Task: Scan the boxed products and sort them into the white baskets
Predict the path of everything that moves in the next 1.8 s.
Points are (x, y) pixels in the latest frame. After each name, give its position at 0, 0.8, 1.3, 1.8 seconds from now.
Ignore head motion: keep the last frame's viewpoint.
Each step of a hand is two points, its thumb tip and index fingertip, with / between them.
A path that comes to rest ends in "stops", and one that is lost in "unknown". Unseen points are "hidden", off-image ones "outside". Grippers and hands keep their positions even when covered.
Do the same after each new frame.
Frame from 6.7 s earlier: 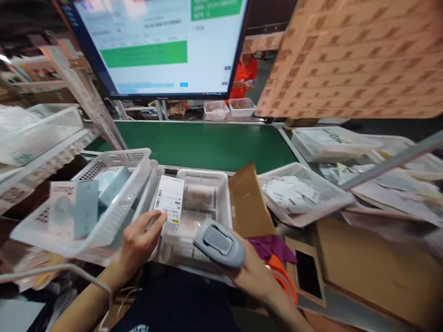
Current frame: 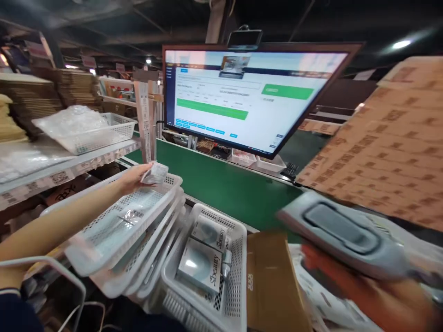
gray handheld barcode scanner: hidden (241, 228) (274, 245) (272, 241)
small clear plastic packet: (156, 172) (198, 207) (220, 269) (220, 269)
left hand: (158, 168)/(160, 171) (211, 205)/(215, 208) unknown

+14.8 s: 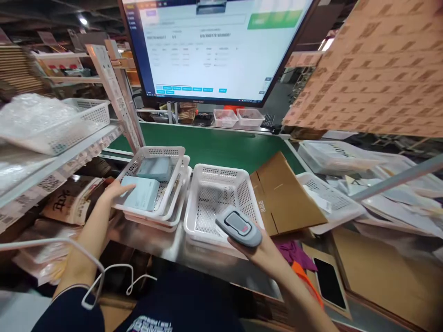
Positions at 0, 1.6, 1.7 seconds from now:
gray handheld barcode scanner: (238, 227) (255, 204) (230, 190)
light blue product box: (139, 194) (227, 212) (227, 212)
light blue product box: (155, 169) (163, 153) (178, 150)
left hand: (138, 184)/(126, 183) (158, 164)/(166, 155) (168, 163)/(180, 155)
right hand: (226, 237)/(229, 223) (248, 213)/(251, 206) (229, 202)/(229, 192)

